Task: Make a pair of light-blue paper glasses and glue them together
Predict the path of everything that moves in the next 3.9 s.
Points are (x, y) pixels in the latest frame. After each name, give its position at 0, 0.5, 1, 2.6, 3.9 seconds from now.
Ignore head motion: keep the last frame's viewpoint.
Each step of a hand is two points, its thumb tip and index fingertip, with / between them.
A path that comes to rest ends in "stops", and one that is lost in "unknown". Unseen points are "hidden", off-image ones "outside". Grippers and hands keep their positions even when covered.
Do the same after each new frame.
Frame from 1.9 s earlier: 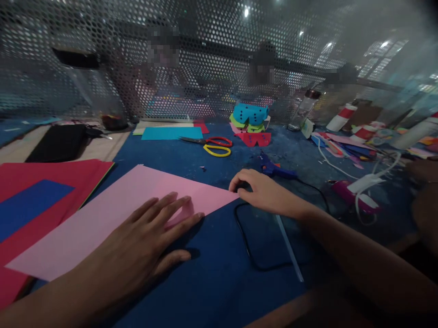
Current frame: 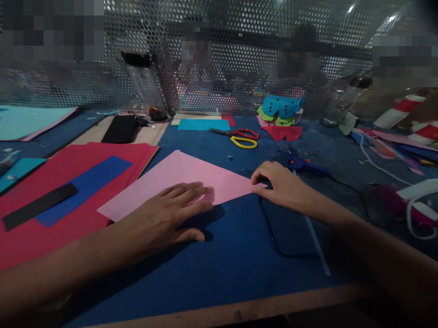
left hand: (204, 239)/(216, 203) (193, 241)/(208, 206) (183, 248)/(201, 209) unknown

